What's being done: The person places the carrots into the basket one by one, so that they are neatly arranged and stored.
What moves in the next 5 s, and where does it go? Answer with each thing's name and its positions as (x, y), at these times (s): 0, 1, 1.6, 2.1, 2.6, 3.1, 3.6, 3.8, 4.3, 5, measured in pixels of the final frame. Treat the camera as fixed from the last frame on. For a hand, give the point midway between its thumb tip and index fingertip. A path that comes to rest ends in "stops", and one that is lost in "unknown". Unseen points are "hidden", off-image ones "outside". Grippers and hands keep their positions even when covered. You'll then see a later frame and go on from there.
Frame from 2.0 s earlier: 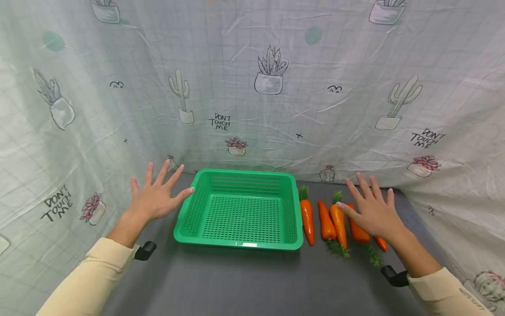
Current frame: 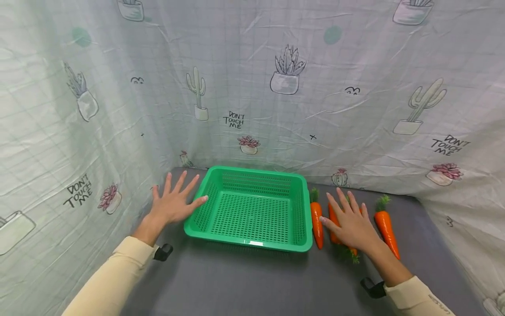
orange carrot with green top: (317, 222) (317, 222) (317, 222) (317, 222) (317, 222) (317, 222) (317, 222) (317, 222) (317, 219) (324, 215)
right hand: (323, 206) (316, 206) (318, 208) (316, 208) (315, 210) (316, 210) (314, 211) (314, 211) (315, 219) (321, 212)

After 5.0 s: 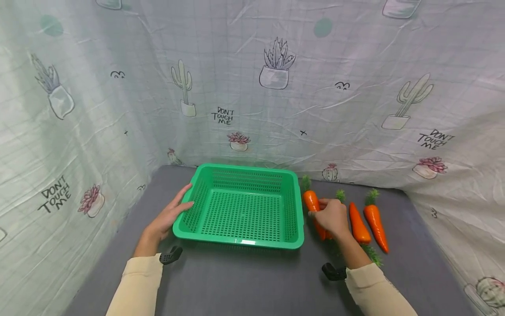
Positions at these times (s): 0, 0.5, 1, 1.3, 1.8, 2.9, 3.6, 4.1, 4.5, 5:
orange carrot with green top: (316, 211) (316, 200) (306, 193) (298, 191) (289, 188) (281, 187) (273, 185) (268, 184) (264, 184) (260, 185)
right hand: (313, 208) (313, 197) (303, 191) (295, 189) (286, 188) (277, 187) (269, 186) (264, 185) (260, 185) (255, 187)

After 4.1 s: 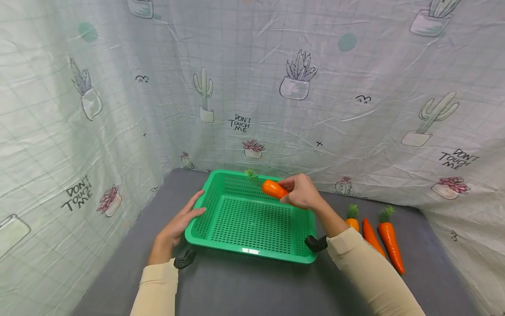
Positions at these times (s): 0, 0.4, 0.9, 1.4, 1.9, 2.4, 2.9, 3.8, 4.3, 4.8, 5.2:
orange carrot with green top: (282, 193) (279, 193) (274, 194) (268, 193) (262, 196) (258, 200) stops
right hand: (277, 194) (274, 194) (269, 196) (263, 195) (258, 199) (254, 201) (255, 201) (254, 202) (265, 191) (322, 193) (339, 224)

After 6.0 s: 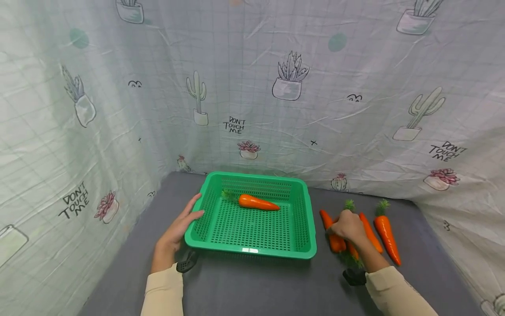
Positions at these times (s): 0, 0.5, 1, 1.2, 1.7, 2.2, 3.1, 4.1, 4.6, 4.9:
orange carrot with green top: (332, 231) (331, 220) (320, 197) (309, 194) (289, 193) (282, 197) (267, 199) (262, 202) (261, 203) (259, 207)
right hand: (330, 235) (330, 218) (316, 195) (305, 191) (285, 192) (279, 196) (265, 199) (259, 203) (257, 205) (256, 207)

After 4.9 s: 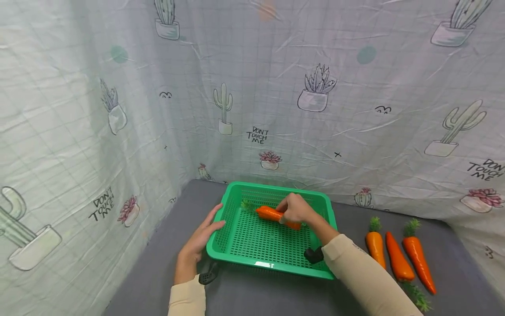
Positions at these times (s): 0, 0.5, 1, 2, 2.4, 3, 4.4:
light orange carrot with green top: (376, 251) (376, 251) (376, 251) (376, 251) (376, 251) (368, 251) (365, 236)
right hand: (277, 219) (274, 222) (275, 219) (381, 244) (376, 254) (367, 257) (360, 236)

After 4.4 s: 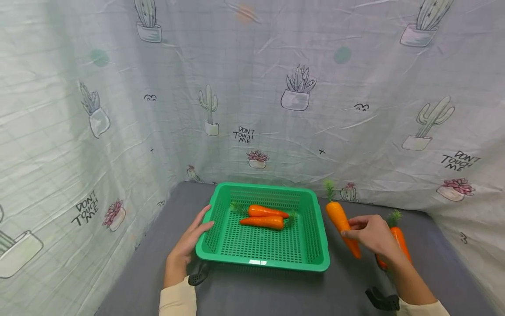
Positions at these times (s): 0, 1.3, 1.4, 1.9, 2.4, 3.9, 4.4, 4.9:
light orange carrot with green top: (343, 226) (289, 212) (288, 212) (283, 215) (279, 215) (268, 221) stops
right hand: (344, 229) (290, 216) (289, 217) (285, 220) (281, 220) (269, 222) (269, 224) (270, 226)

